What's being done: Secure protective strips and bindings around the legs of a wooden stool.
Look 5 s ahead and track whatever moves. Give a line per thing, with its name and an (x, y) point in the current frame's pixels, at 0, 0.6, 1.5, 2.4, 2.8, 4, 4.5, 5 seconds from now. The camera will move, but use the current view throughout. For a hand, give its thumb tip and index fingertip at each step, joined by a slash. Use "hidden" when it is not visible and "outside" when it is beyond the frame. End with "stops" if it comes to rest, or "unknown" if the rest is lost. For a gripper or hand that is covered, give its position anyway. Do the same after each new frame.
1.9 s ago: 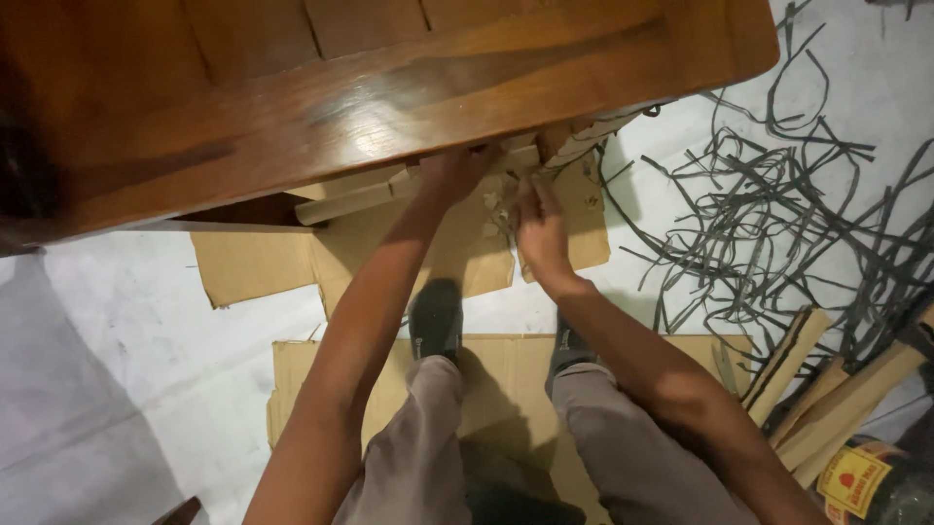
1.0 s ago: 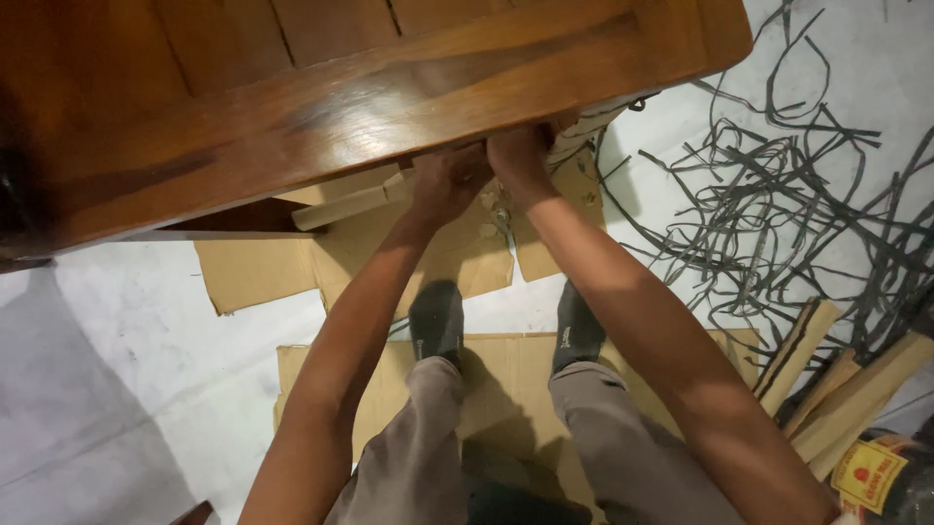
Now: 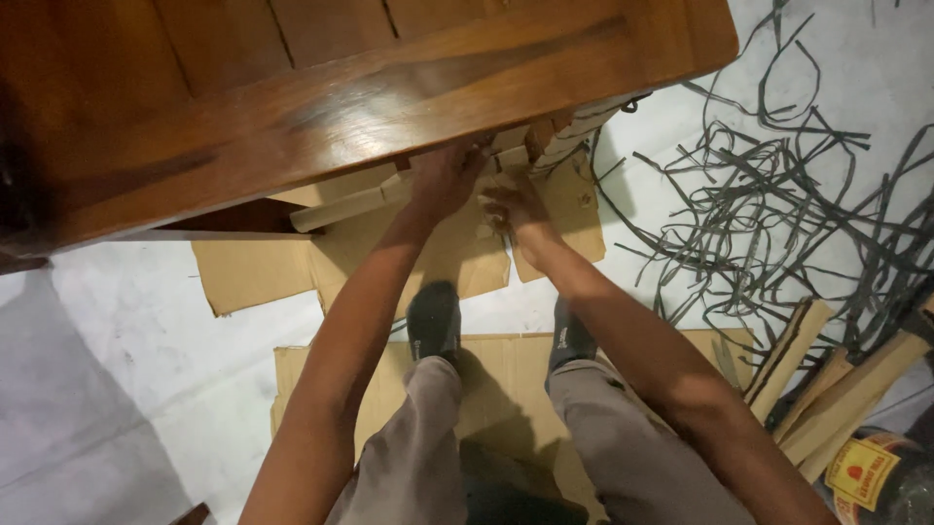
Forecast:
short black plastic string: (490, 150) (498, 162) (491, 164) (492, 167) (503, 167) (504, 173) (502, 163) (499, 162)
left hand: (483, 155)/(480, 132) (489, 152)/(483, 138) (482, 149)/(477, 135) (492, 168)/(493, 159) (494, 175)/(499, 162) (498, 184)/(500, 165) (492, 162)/(489, 155) (475, 151)/(468, 140)
right hand: (502, 186)/(502, 173) (499, 179)/(495, 183) (512, 190)/(512, 177) (500, 194)/(498, 185) (506, 182)/(506, 170) (514, 171)/(509, 176) (516, 169)/(514, 174) (521, 176)/(522, 183)

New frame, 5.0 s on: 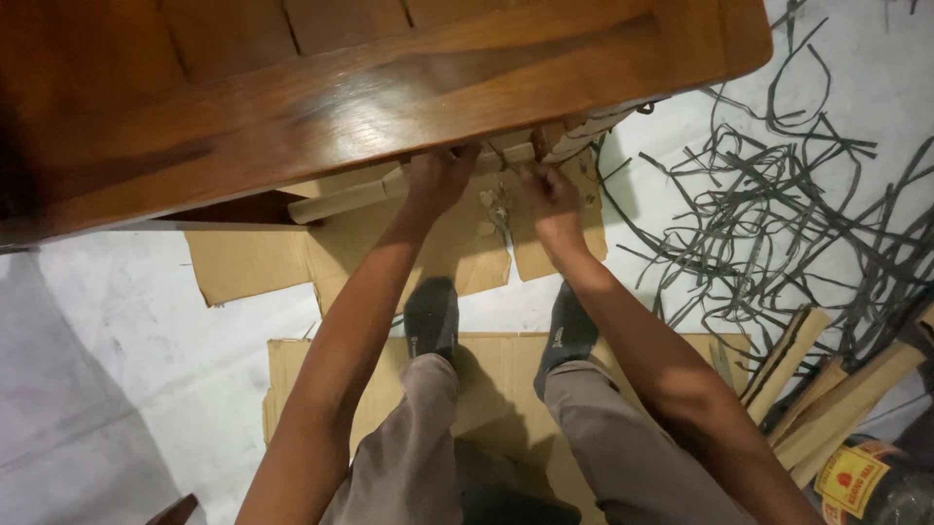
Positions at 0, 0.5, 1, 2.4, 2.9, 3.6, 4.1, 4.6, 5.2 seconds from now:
left hand: (479, 147)/(471, 136) (472, 138)/(460, 124) (481, 145)/(478, 131) (493, 160)/(493, 150) (494, 159)/(493, 149) (491, 157)/(490, 145) (496, 156)/(494, 149) (498, 154)/(492, 147) (487, 149)/(481, 138)
right hand: (525, 174)/(525, 180) (520, 184)/(520, 179) (525, 177)/(525, 175) (503, 161)/(506, 165) (505, 165)/(504, 154) (505, 167)/(506, 158) (508, 162)/(502, 159) (506, 162)/(500, 160) (512, 177)/(513, 181)

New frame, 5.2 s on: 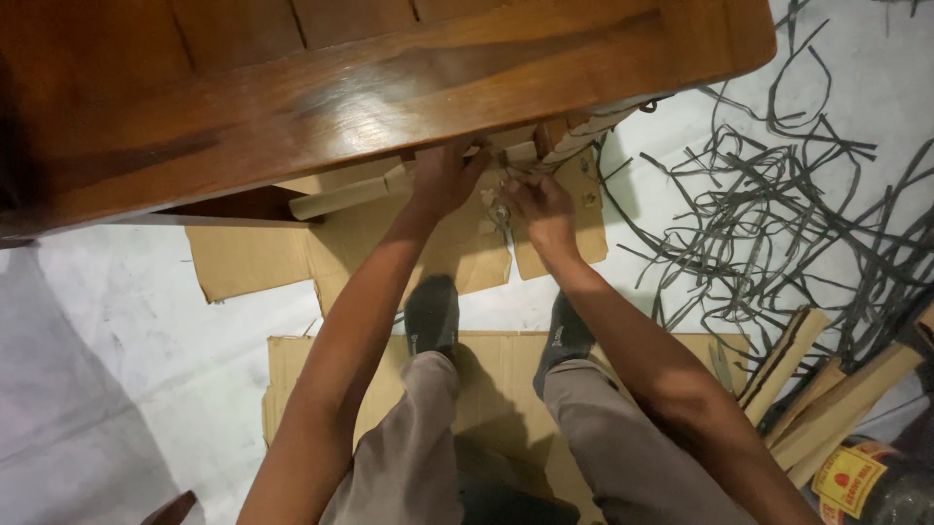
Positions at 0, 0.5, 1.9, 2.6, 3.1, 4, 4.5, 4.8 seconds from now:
short black plastic string: hidden hidden (640, 165) (682, 149) (494, 253) (497, 251) (483, 261) (490, 245)
left hand: (489, 154)/(483, 142) (485, 149)/(473, 130) (531, 298)/(548, 278) (523, 298)/(540, 276) (490, 238)/(492, 236) (481, 247)/(482, 244) (434, 149)/(429, 141) (449, 153)/(441, 139)
right hand: (514, 182)/(515, 186) (512, 197)/(515, 197) (638, 194)/(649, 185) (651, 195)/(660, 176) (512, 257)/(504, 246) (495, 228)/(492, 226) (466, 199)/(459, 187) (464, 188)/(462, 180)

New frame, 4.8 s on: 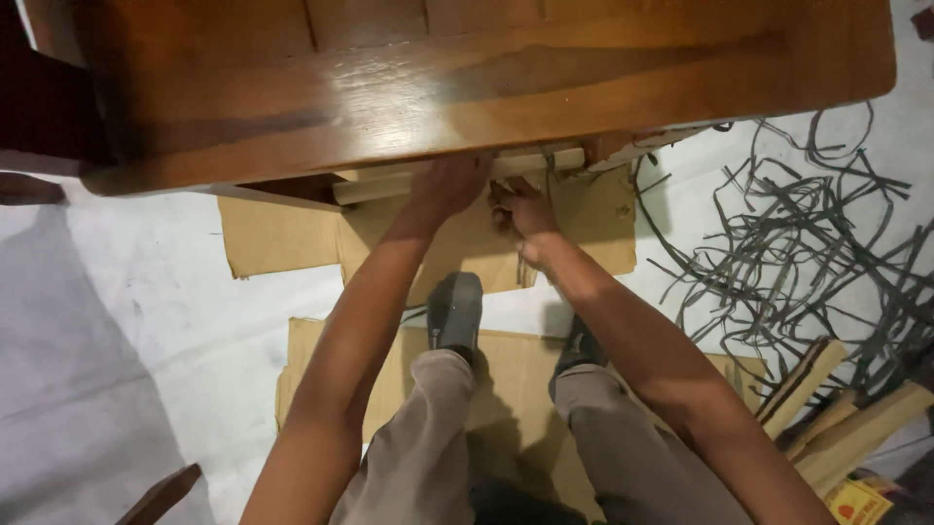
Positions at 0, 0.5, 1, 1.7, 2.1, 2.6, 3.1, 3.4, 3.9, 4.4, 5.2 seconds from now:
short black plastic string: (518, 251) (517, 250) (496, 193) (499, 159) (493, 158) (501, 163) (499, 168) (498, 171) (499, 175) (490, 162) (502, 162)
left hand: (487, 155)/(479, 141) (497, 156)/(483, 141) (485, 153)/(472, 141) (490, 156)/(487, 143) (487, 155)/(487, 147) (489, 154)/(490, 142) (496, 153)/(486, 140) (497, 152)/(490, 136) (496, 158)/(493, 141) (495, 163)/(489, 150) (496, 164)/(493, 154)
right hand: (497, 191)/(495, 183) (500, 190)/(494, 185) (501, 221)/(493, 216) (505, 132)/(511, 120) (530, 136)/(517, 149) (496, 179)/(495, 169) (502, 193)/(497, 189) (506, 202)/(499, 197) (511, 205)/(511, 191) (496, 187)/(498, 173) (505, 157)/(520, 152)

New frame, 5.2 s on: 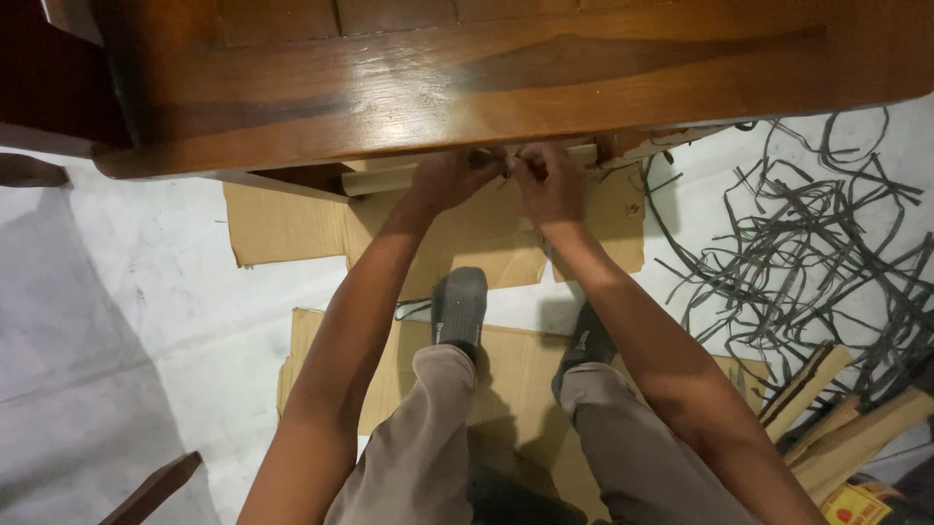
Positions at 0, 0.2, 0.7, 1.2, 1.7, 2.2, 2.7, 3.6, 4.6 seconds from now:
left hand: (503, 165)/(500, 156) (503, 163)/(499, 156) (496, 161)/(498, 149) (499, 153)/(493, 146) (498, 159)/(497, 151) (485, 149)/(477, 137) (485, 146)/(479, 131) (491, 161)/(481, 150) (492, 166)/(486, 150)
right hand: (513, 159)/(527, 154) (513, 160)/(521, 155) (513, 169)/(512, 159) (514, 166)/(510, 170) (513, 165)/(508, 166) (516, 185)/(513, 183) (513, 191)/(511, 187) (500, 163)/(503, 162) (508, 162)/(516, 154)

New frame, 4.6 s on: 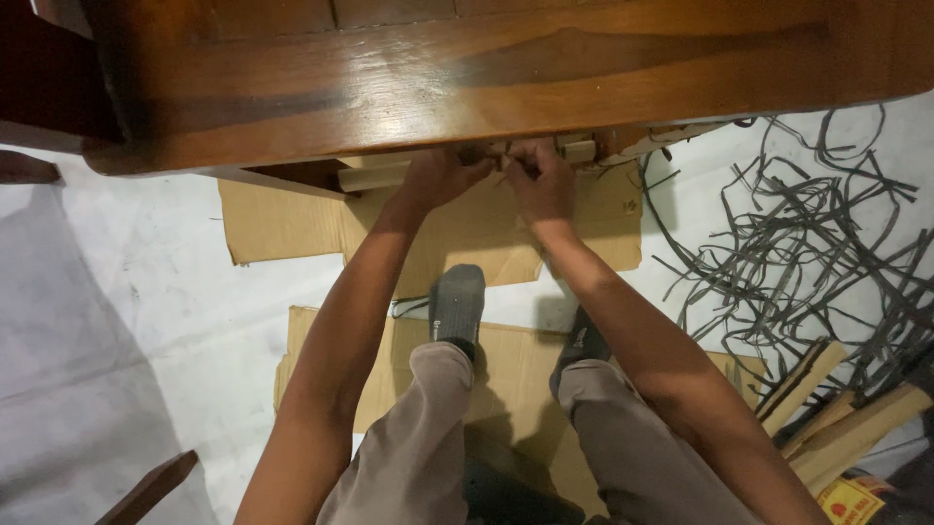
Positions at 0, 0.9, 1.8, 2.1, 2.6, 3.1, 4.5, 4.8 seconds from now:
short black plastic string: hidden hidden hidden hidden hidden hidden (538, 250) (513, 264)
left hand: (492, 164)/(487, 148) (488, 167)/(486, 149) (485, 169)/(482, 153) (487, 168)/(480, 155) (487, 167)/(478, 149) (480, 164)/(474, 149) (548, 258)/(538, 253) (505, 251)/(511, 249)
right hand: (508, 160)/(516, 152) (501, 171)/(503, 158) (508, 168)/(507, 157) (505, 171)/(506, 161) (513, 209)/(510, 200) (534, 240)/(534, 228) (584, 255)/(578, 240) (522, 264)/(524, 255)

